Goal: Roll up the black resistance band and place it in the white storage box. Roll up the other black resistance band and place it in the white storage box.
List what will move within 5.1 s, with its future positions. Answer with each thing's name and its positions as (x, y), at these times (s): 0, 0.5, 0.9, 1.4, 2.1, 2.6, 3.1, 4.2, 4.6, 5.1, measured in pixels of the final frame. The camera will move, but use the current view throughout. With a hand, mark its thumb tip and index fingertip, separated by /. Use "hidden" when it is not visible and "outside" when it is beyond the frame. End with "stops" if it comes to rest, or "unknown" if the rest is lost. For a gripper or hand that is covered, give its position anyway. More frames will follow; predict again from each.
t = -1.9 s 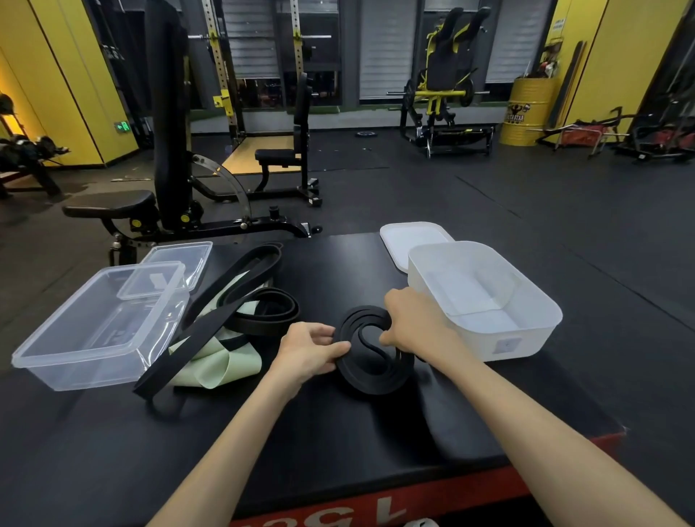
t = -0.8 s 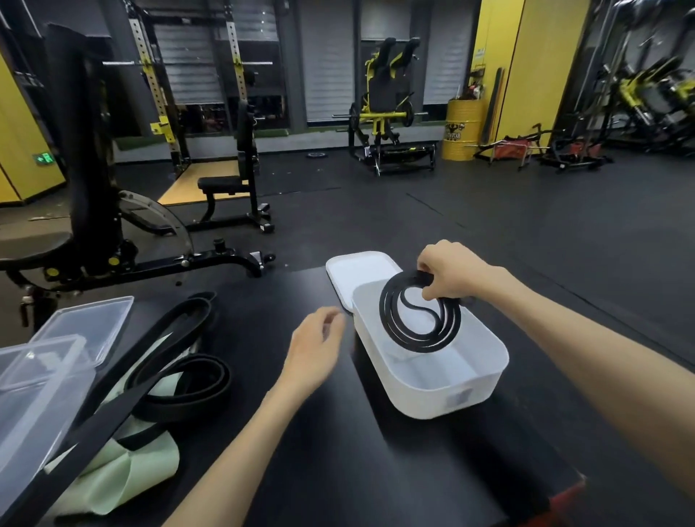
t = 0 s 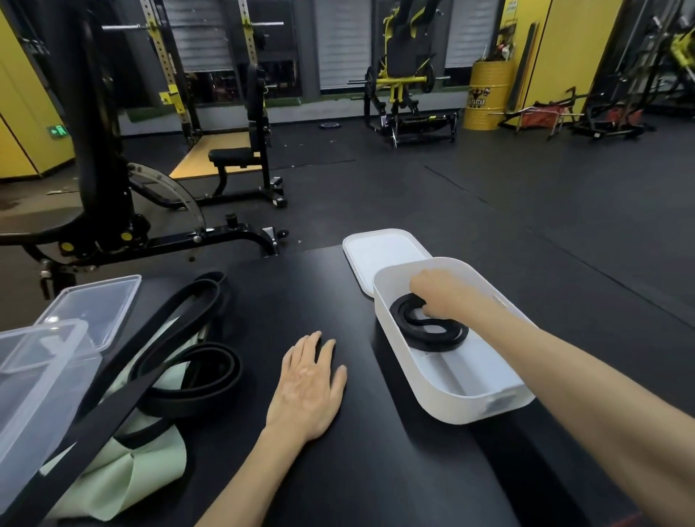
black resistance band: (157, 372) (157, 372) (157, 372) (157, 372) (157, 372) (157, 372) (157, 372) (157, 372) (202, 366) (175, 364)
left hand: (342, 362)/(330, 332) (341, 361)/(330, 331) (341, 360)/(331, 330) (340, 360)/(331, 331) (341, 360)/(330, 333) (340, 360)/(329, 333) (341, 360)/(330, 332) (268, 374)/(270, 366) (155, 409)/(161, 382) (94, 389)/(91, 395)
right hand: (428, 300)/(434, 298) (427, 299)/(425, 292) (411, 300)/(430, 299) (404, 322)/(413, 293) (435, 318)/(432, 321) (439, 332)/(440, 337) (425, 311)/(446, 321) (291, 337)/(293, 336) (210, 395)/(211, 386) (188, 412)/(184, 400)

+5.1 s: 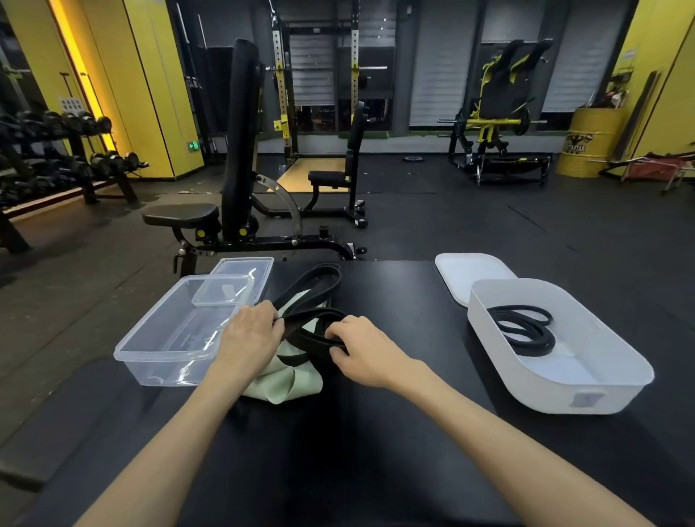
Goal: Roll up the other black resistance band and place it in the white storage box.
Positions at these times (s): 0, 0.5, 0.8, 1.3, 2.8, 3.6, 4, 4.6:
black resistance band: (304, 324) (309, 295) (343, 247) (403, 213) (398, 226) (373, 257) (382, 254) (396, 251)
left hand: (277, 317)/(272, 322) (353, 230)/(344, 215) (369, 173)/(366, 134) (453, 121)/(425, 111) (424, 223)/(423, 220) (396, 134)/(408, 152) (416, 160)/(408, 201) (392, 225)/(391, 236)
right hand: (337, 345)/(330, 339) (340, 245)/(332, 239) (385, 147)/(362, 143) outside (429, 52)/(420, 68) (385, 202)/(371, 209) (394, 154)/(391, 165) (410, 45)/(373, 111)

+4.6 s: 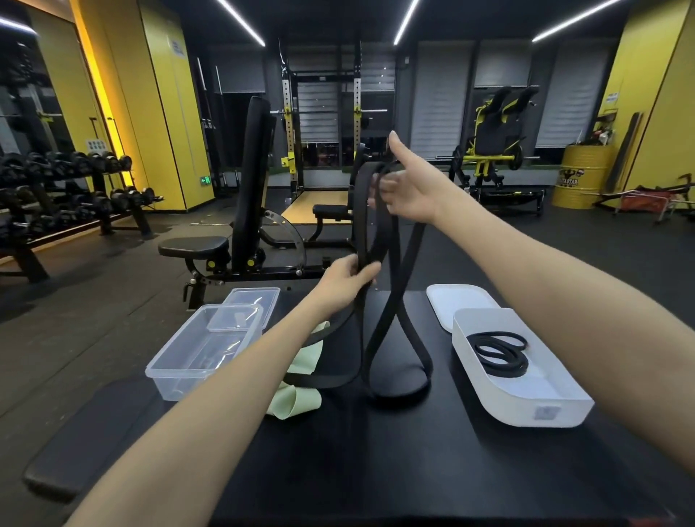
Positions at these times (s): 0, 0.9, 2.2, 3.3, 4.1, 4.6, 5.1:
black resistance band: (386, 283) (385, 304) (394, 306) (395, 233) (385, 296) (376, 316) (380, 338)
left hand: (377, 263)/(378, 272) (383, 189)/(374, 207) (373, 209)/(389, 225) (396, 202)/(407, 206) (391, 294)/(393, 309) (373, 293)/(387, 301) (388, 305)/(395, 316)
right hand: (385, 136)/(361, 178) (366, 266)/(355, 278) (409, 234)/(412, 248) (391, 87)/(380, 84) (371, 253)/(368, 254) (371, 264)/(367, 269) (376, 300)/(382, 313)

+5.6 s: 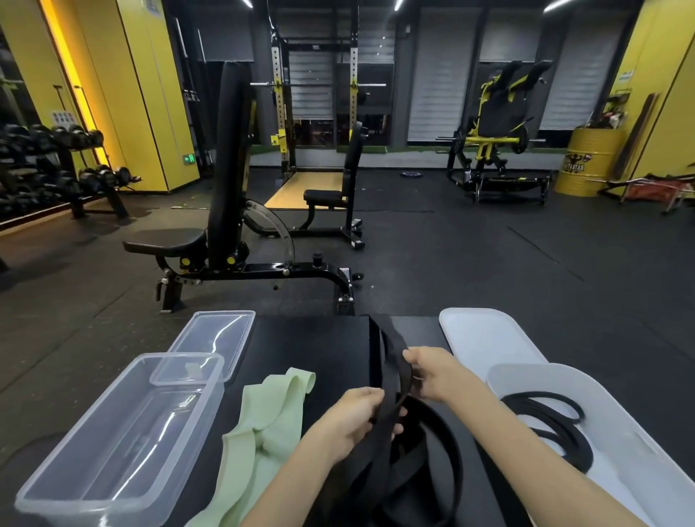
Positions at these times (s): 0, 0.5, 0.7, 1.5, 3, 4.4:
black resistance band: (391, 413) (391, 438) (387, 450) (430, 437) (415, 411) (404, 440)
left hand: (383, 394)/(401, 403) (406, 389)/(408, 395) (401, 383)/(398, 397) (402, 333)/(408, 365) (405, 348)/(432, 367) (402, 379)/(431, 413)
right hand: (406, 362)/(401, 355) (399, 386)/(397, 371) (401, 404)/(393, 416) (415, 363)/(407, 369) (425, 303)/(384, 327) (405, 353)/(409, 383)

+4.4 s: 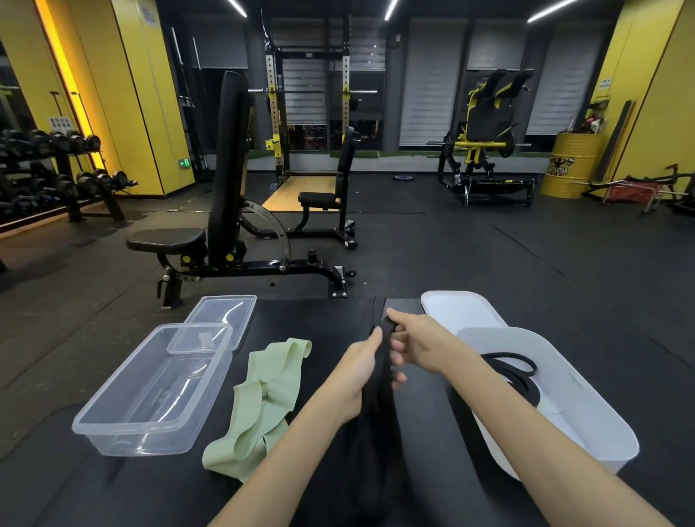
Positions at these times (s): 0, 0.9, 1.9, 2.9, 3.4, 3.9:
black resistance band: (382, 375) (382, 391) (330, 462) (330, 427) (345, 438) (301, 426)
left hand: (381, 328)/(403, 351) (328, 333)/(357, 336) (337, 427)/(325, 433) (348, 418)/(283, 398) (344, 437)/(331, 389) (384, 456)/(390, 434)
right hand: (384, 311)/(387, 333) (454, 462)/(440, 446) (464, 487)/(453, 470) (447, 524)/(452, 471) (453, 507)/(461, 461) (438, 514)/(444, 460)

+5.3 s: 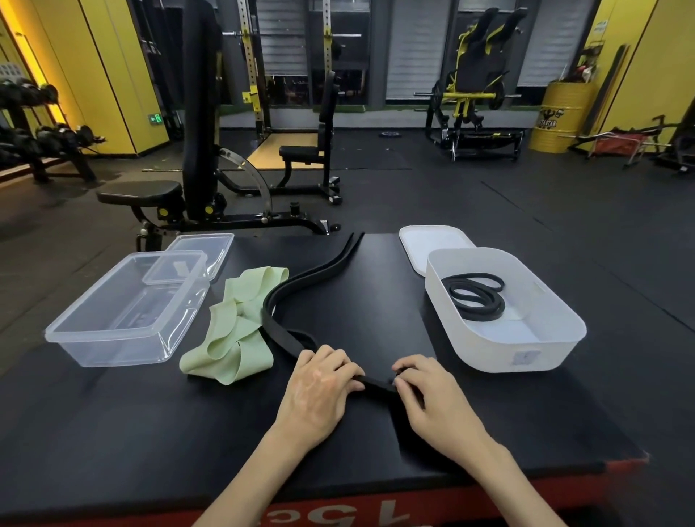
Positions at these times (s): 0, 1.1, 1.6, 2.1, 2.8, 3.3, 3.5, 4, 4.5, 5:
black resistance band: (285, 339) (277, 339) (259, 342) (256, 339) (253, 336) (254, 331) (255, 329) (315, 299) (320, 304) (323, 305)
left hand: (361, 377)/(360, 378) (356, 371)/(356, 369) (332, 378)/(338, 365) (368, 374)/(378, 363) (371, 377)/(376, 361) unknown
right hand: (396, 383)/(394, 394) (379, 397)/(378, 381) (361, 387)/(366, 365) (361, 390)/(377, 369) (383, 393)/(375, 375) unknown

